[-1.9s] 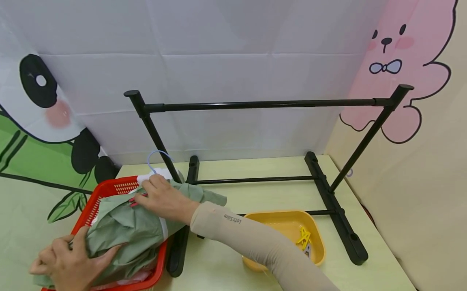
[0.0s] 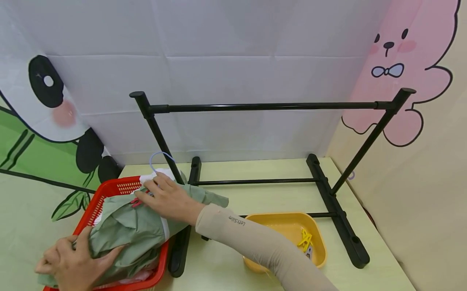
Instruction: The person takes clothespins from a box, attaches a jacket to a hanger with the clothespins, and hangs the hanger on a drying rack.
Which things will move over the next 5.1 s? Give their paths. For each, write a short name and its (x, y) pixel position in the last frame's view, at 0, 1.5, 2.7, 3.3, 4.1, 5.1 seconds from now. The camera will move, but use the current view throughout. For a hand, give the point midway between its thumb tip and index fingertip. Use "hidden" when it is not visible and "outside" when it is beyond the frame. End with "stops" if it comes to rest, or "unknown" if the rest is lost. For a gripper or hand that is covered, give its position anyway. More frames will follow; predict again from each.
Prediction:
right hand: (136, 196) (144, 202) (158, 200) (167, 200) (179, 198) (191, 199)

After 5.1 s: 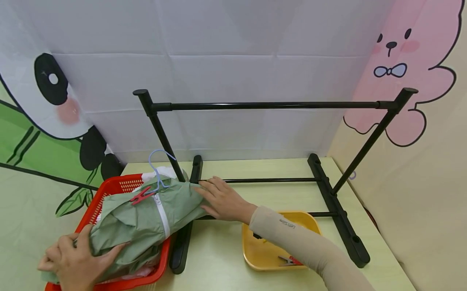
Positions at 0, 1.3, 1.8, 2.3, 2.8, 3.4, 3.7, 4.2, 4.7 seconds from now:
right hand: (193, 197) (207, 199) (213, 201) (222, 200) (228, 200) (234, 200) (237, 200) (244, 202) (250, 205)

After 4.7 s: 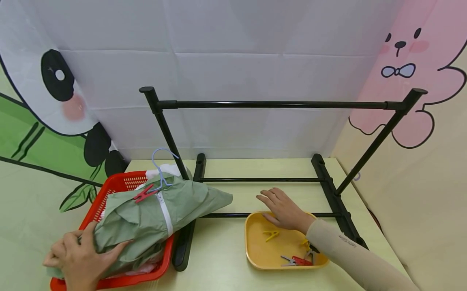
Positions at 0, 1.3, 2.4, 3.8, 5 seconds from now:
right hand: (253, 205) (262, 212) (261, 219) (277, 247) (282, 244)

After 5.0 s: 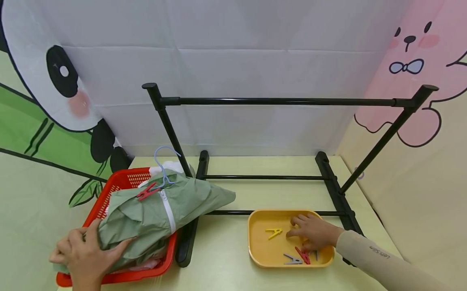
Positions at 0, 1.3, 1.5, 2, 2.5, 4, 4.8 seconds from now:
red clothespin: (303, 255) (301, 254) (302, 256) (297, 253) (296, 248) (290, 221) (288, 208)
right hand: (285, 243) (286, 250) (286, 252) (288, 247) (288, 242) (285, 219) (285, 206)

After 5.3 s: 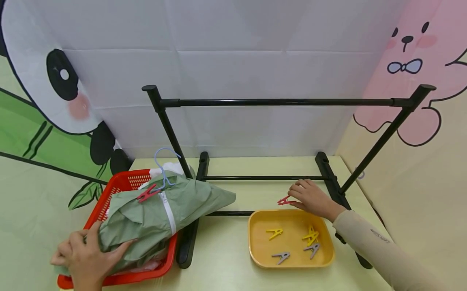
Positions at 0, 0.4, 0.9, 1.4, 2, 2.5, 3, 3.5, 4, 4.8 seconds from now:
red clothespin: (285, 200) (282, 197) (274, 194) (268, 192) (261, 191) (255, 189) (247, 184) (238, 182) (231, 182) (219, 185)
right hand: (283, 200) (280, 196) (273, 194) (266, 192) (259, 190) (254, 189) (245, 185) (238, 184) (231, 183) (219, 186)

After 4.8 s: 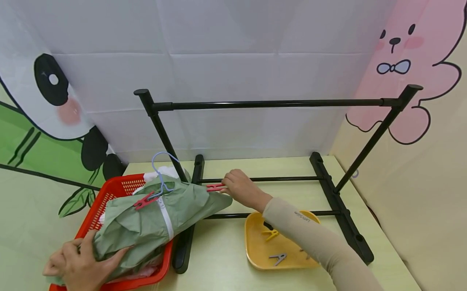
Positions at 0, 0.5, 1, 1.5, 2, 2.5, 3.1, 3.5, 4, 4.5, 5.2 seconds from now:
red clothespin: (144, 201) (147, 202) (148, 203) (147, 203) (147, 203) (146, 201) (143, 200) (140, 199) (137, 198) (135, 196) (136, 193)
red clothespin: (215, 188) (213, 190) (212, 193) (211, 194) (211, 194) (210, 192) (209, 190) (208, 187) (207, 184) (207, 181) (209, 177)
right hand: (216, 189) (215, 191) (213, 192) (212, 193) (212, 194) (211, 192) (209, 193) (206, 196) (202, 198) stops

